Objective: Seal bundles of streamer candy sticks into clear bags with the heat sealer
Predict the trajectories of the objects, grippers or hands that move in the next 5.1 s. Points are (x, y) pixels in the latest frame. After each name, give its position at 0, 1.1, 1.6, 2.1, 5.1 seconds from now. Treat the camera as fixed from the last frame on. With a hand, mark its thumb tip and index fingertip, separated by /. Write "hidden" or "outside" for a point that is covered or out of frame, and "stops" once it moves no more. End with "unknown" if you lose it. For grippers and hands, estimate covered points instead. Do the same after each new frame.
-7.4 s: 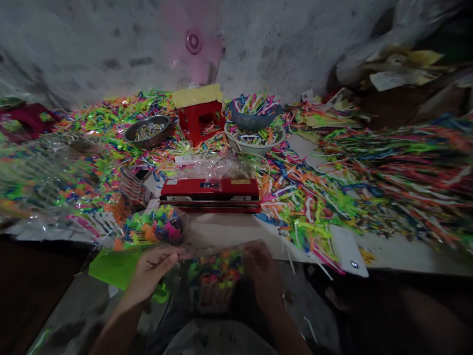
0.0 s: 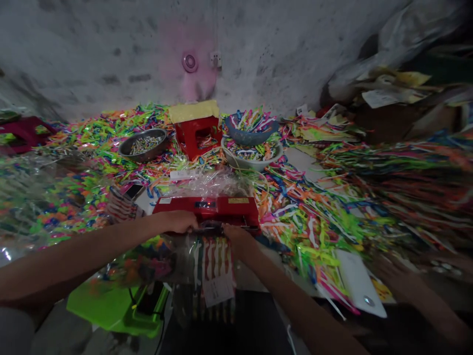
red heat sealer: (207, 213) (208, 215) (205, 226) stops
left hand: (190, 231)/(196, 236) (187, 214)/(194, 219) (206, 181)/(206, 183) (172, 199)/(176, 188) unknown
right hand: (230, 239)/(219, 229) (231, 236)/(222, 229) (230, 194)/(227, 191) (241, 250)/(240, 252) (201, 249)/(204, 239)

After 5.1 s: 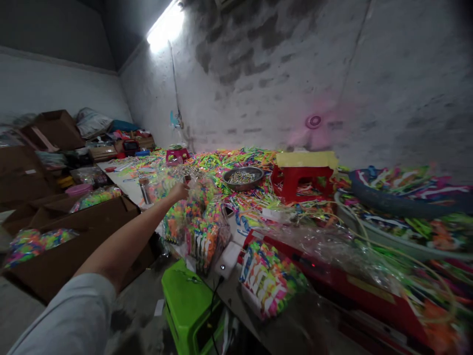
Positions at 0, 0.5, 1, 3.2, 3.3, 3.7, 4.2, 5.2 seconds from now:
clear bag of multicolored candy sticks: (270, 279) (274, 281) (271, 284) hidden hidden hidden hidden outside
clear bag of candy sticks with white label: hidden (190, 208) (179, 184) hidden hidden hidden hidden hidden
right hand: (303, 313)/(306, 302) (263, 315)/(265, 305) (258, 308)/(278, 284) outside unknown

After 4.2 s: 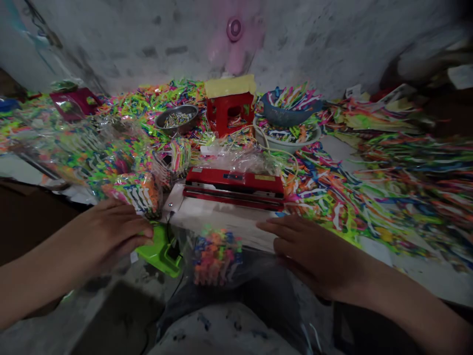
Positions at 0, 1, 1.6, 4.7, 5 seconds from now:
clear bag of multicolored candy sticks: (216, 258) (232, 246) (236, 246) hidden (228, 235)
left hand: (150, 241)/(154, 236) (204, 204)/(201, 204) (198, 200)/(208, 207) (204, 175)/(200, 177) (209, 178)/(207, 174)
right hand: (279, 254)/(268, 258) (263, 223)/(266, 231) (280, 222)/(273, 224) unknown

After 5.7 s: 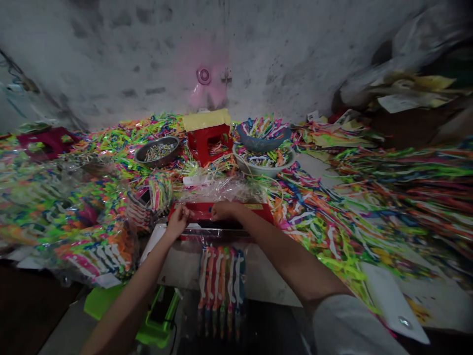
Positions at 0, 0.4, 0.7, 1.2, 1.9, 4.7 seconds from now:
clear bag of multicolored candy sticks: (220, 284) (222, 283) (225, 277) (225, 280) (224, 283) (154, 265)
red heat sealer: (220, 219) (223, 219) (219, 219) (219, 219) (220, 221) (225, 229)
left hand: (193, 210)/(187, 215) (190, 210)/(186, 214) (194, 222)/(189, 227) (194, 237)/(193, 242) (194, 219)/(192, 220) (119, 261)/(123, 262)
right hand: (212, 221)/(215, 218) (252, 213)/(249, 214) (246, 224)/(237, 217) (247, 246)/(233, 233) (241, 238)/(232, 229) (184, 271)/(184, 272)

